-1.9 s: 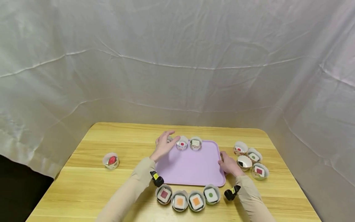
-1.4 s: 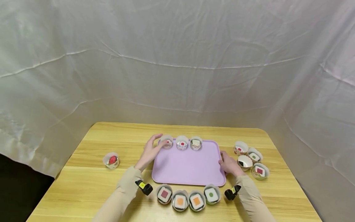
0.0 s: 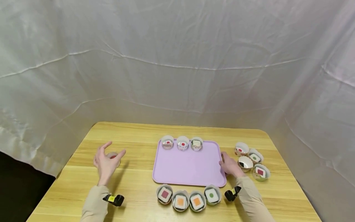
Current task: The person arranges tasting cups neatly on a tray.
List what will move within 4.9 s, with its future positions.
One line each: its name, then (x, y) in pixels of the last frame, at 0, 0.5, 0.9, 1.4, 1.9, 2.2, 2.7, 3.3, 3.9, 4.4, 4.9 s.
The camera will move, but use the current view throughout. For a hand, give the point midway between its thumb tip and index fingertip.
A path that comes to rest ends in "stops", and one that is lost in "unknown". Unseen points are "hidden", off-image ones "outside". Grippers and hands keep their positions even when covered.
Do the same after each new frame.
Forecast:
clear tasting cup with red-topped sushi: (113, 158) (113, 158) (113, 158) (112, 159) (112, 160) (112, 159) (113, 160) (118, 157) (126, 155) (133, 153) (142, 154)
left hand: (119, 147) (118, 152) (118, 154) (115, 157) (114, 159) (114, 159) (114, 159) (119, 156) (128, 153) (135, 152) (144, 152)

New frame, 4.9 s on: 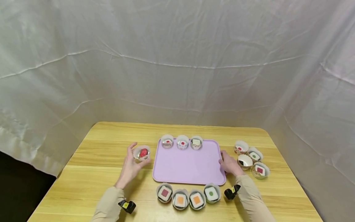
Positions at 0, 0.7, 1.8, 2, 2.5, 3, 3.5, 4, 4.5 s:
clear tasting cup with red-topped sushi: (141, 153) (156, 155) (178, 153) (182, 150) (193, 146) (204, 146) (210, 145) stops
left hand: (144, 151) (158, 152) (181, 151) (185, 149) (196, 145) (207, 143) (213, 142) (214, 144) (210, 144)

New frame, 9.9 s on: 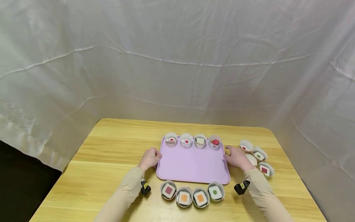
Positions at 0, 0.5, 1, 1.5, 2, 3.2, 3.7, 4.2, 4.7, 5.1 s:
clear tasting cup with red-dot white sushi: (246, 147) (246, 147) (246, 147) (246, 147) (246, 147) (243, 145) (242, 142) (241, 141) (237, 138) (230, 137)
right hand: (226, 152) (233, 139) (239, 136) (241, 141) (241, 144) (242, 146) (243, 143) (241, 141) (236, 138) (229, 137)

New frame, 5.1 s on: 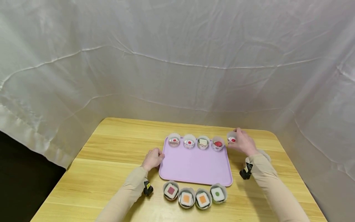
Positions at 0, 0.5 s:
clear tasting cup with red-dot white sushi: (233, 139) (223, 139)
right hand: (232, 139) (221, 139)

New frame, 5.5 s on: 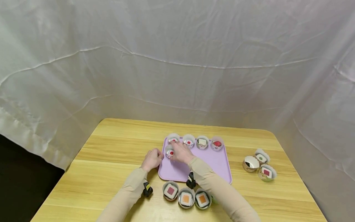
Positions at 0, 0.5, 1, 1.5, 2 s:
right hand: (172, 152) (171, 151) (171, 151) (174, 149) (184, 147)

